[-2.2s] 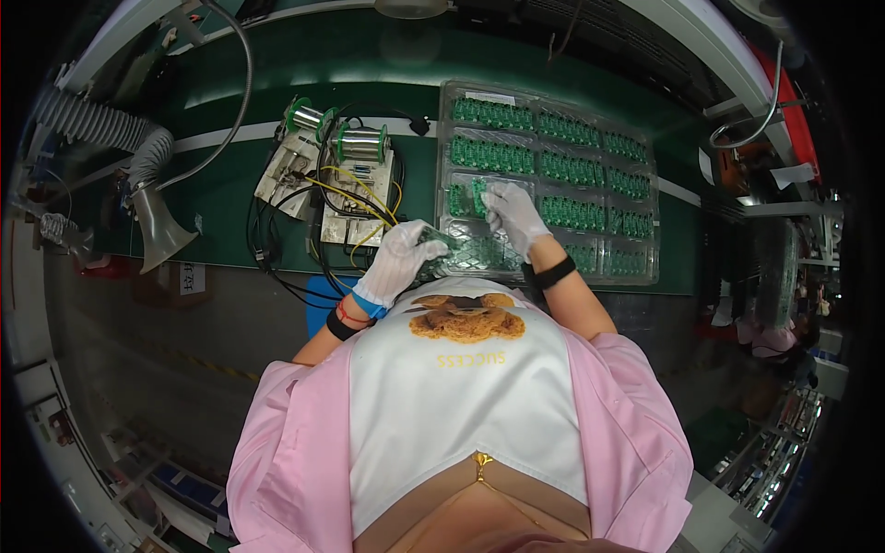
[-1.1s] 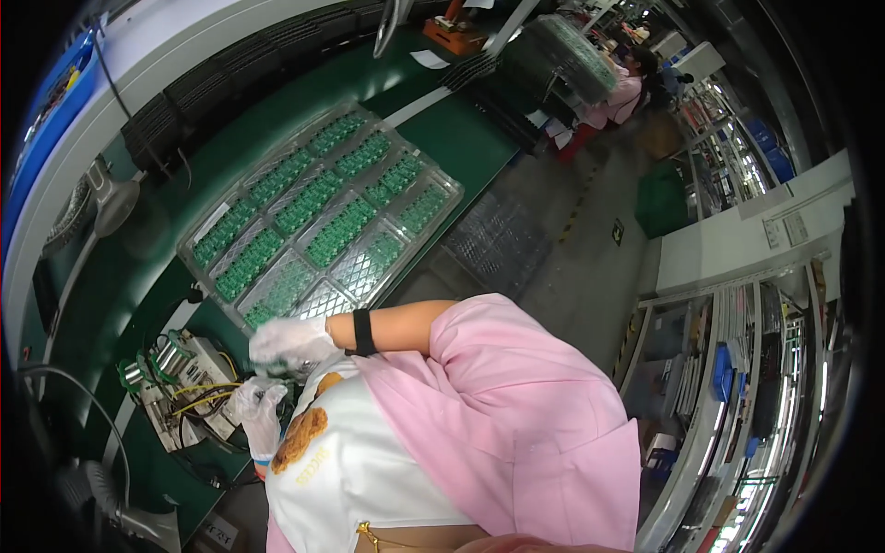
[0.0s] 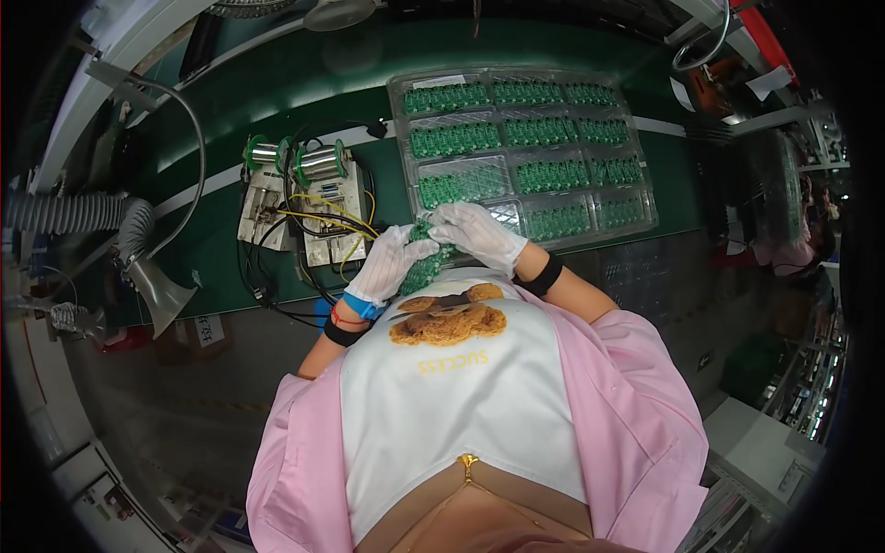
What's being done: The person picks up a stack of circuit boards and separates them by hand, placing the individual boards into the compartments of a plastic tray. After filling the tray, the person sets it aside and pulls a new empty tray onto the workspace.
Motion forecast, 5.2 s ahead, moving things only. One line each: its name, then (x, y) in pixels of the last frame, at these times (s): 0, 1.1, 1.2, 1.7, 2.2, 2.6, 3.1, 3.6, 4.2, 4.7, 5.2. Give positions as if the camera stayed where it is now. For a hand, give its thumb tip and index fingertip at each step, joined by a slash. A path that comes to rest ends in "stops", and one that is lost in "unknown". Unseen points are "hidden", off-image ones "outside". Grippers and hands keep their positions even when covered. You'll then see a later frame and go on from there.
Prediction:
green circuit board strip: (425, 253) (412, 237) (414, 238) (441, 242) (431, 228) (427, 227) (460, 230) (453, 252) (438, 228) (447, 237) hidden
left hand: (426, 252)/(426, 232) (417, 230)/(399, 199) (423, 232)/(402, 199) (447, 248)/(438, 226) (427, 235)/(417, 214) (429, 226)/(421, 201) (463, 249)/(462, 226) (453, 251)/(462, 234) (445, 235)/(426, 214) (457, 246)/(457, 232) (454, 241)/(458, 228)
right hand: (435, 242)/(432, 224) (463, 183)/(478, 178) (452, 194)/(463, 188) (472, 198)/(466, 198) (481, 184)/(492, 169) (438, 217)/(450, 209) (483, 239)/(468, 226) (477, 237)/(476, 233) (492, 180)/(500, 171) (487, 192)/(480, 192) (493, 168)/(503, 157)

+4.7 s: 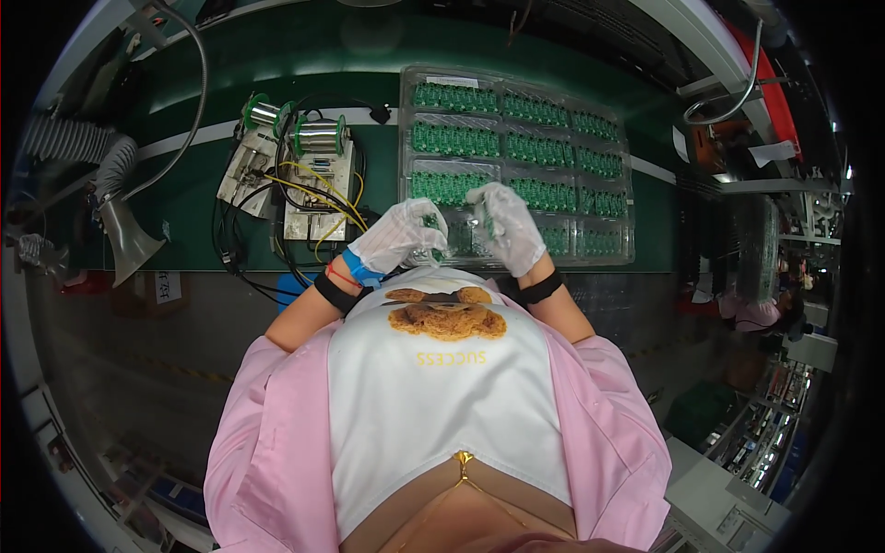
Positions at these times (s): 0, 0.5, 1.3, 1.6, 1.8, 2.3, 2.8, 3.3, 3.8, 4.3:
green circuit board panel strip: hidden hidden hidden hidden hidden hidden (692, 205) (640, 209) (641, 199) (564, 224)
green circuit board panel strip: hidden hidden hidden hidden hidden hidden (708, 215) (667, 216) (653, 202) (636, 233)
left hand: (442, 245)/(445, 231) (436, 240)/(443, 228) (432, 241)/(421, 217) (464, 256)/(439, 249) (497, 270)/(467, 265) (549, 250)/(525, 239) (629, 216)/(611, 191) (671, 230)/(661, 207) (652, 195)/(644, 198) (566, 222)/(567, 215)
right hand: (482, 198)/(474, 197) (488, 177)/(500, 168) (699, 241)/(697, 240) (705, 197)/(701, 199) (697, 188)/(693, 193) (696, 190)/(695, 195) (712, 235)/(710, 220) (646, 231)/(650, 203) (653, 210)/(651, 193) (642, 226)/(648, 239)

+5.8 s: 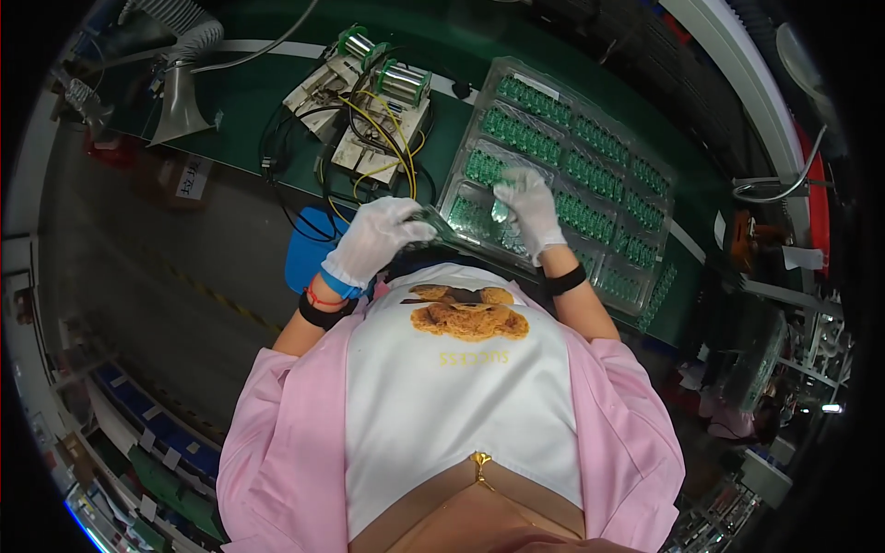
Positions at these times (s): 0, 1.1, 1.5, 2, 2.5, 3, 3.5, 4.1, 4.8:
green circuit board panel strip: (440, 232) (455, 259) (414, 231) (433, 227) (460, 251) (436, 234) (463, 232) (465, 254) (475, 241)
left hand: (421, 241)/(422, 237) (453, 268)/(456, 240) (436, 218)/(435, 209) (438, 223)/(439, 186) (451, 243)/(463, 228) (444, 228)/(443, 216) (460, 240)/(456, 219) (469, 254)/(469, 242) (470, 240)/(482, 205)
right hand: (494, 194)/(495, 190) (467, 248)/(469, 244) (502, 210)/(502, 209) (483, 213)/(496, 200) (477, 232)/(479, 221) (502, 217)/(506, 202) (489, 224)/(496, 212) (513, 229)/(508, 221) (496, 228)/(504, 217)

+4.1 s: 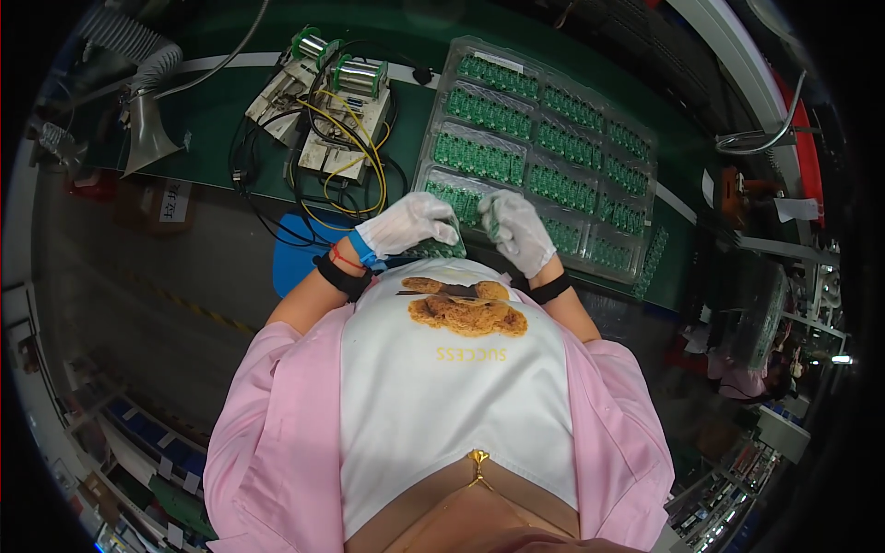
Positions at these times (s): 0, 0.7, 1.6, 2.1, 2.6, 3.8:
green circuit board panel strip: (442, 242) (452, 227) (421, 213) (433, 232) (459, 235) (431, 240)
left hand: (447, 242)/(446, 230) (447, 227)/(455, 190) (431, 212)/(429, 198) (436, 229)/(422, 215) (459, 235)/(448, 221) (441, 230)/(443, 209)
right hand: (489, 211)/(483, 204) (471, 212)/(479, 199) (497, 204)/(507, 201) (494, 203)/(509, 199) (487, 214)/(495, 207) (501, 215)/(513, 204)

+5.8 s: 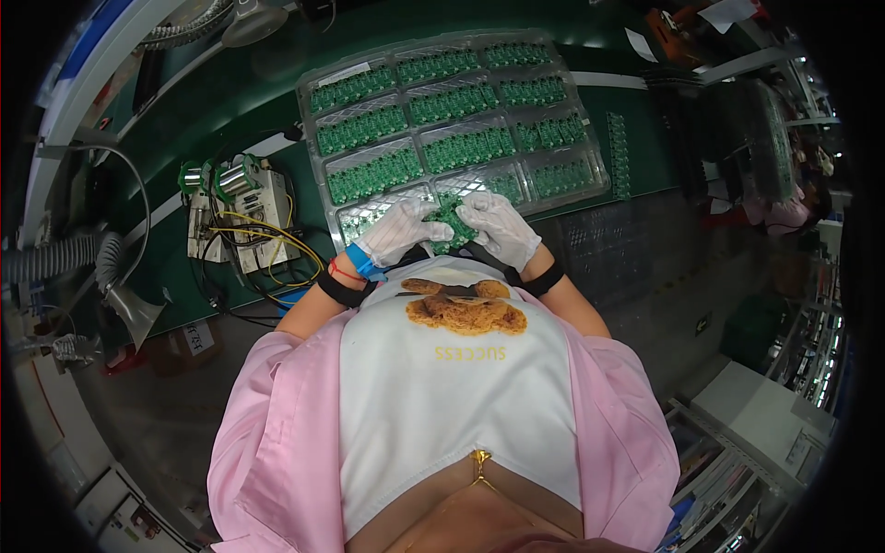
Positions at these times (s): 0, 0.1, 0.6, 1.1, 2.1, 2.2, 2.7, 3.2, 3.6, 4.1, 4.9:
green circuit board panel strip: (449, 224) (445, 224) (416, 212) (443, 216) (419, 200) (423, 201) hidden hidden hidden hidden hidden
green circuit board panel strip: (619, 155) (619, 155) (619, 155) (619, 155) (619, 155) (619, 155) (619, 155) (618, 154) (613, 158) (532, 159) (424, 197)
left hand: (429, 235)/(447, 228) (425, 234)/(445, 230) (418, 211)/(408, 188) (447, 213)/(440, 203) (431, 187)/(427, 184) (437, 188)/(432, 185) (414, 167)/(402, 142) (381, 175)/(379, 156) (470, 194)/(460, 175) (536, 134)/(530, 116) (417, 172)/(410, 162)
right hand: (458, 217)/(463, 211) (457, 218)/(461, 221) (465, 198)/(472, 185) (446, 215)/(454, 206) (476, 199)/(486, 182) (471, 196)/(479, 179) (489, 194)/(499, 187) (611, 177)/(619, 177) (616, 183)/(621, 180) (562, 217)/(567, 186) (513, 164)/(512, 164)

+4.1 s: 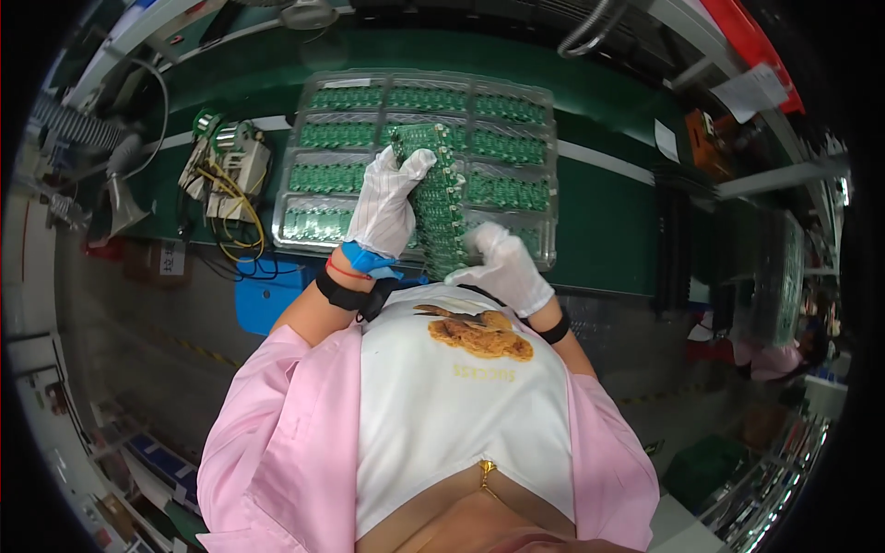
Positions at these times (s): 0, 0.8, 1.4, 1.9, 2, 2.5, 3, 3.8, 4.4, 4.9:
green circuit board panel strip: (436, 198) (279, 193) (318, 193) (346, 213) (352, 218) (306, 191) (345, 213) (365, 235) (385, 217) (453, 265)
left hand: (426, 169)/(436, 152) (307, 174)/(313, 166) (342, 206)/(338, 185) (381, 235)/(381, 217) (382, 242)/(383, 226) (306, 184)/(319, 160) (377, 203)/(382, 177) (392, 253)/(388, 235) (391, 214)/(385, 199) (451, 266)/(447, 250)
right hand: (455, 267)/(469, 237) (440, 204)/(443, 206) (411, 212)/(426, 203) (389, 223)/(396, 215) (394, 226)/(401, 218) (451, 230)/(459, 225) (400, 203)/(412, 186) (448, 229)/(444, 237) (455, 226)/(469, 217) (474, 255)/(476, 249)

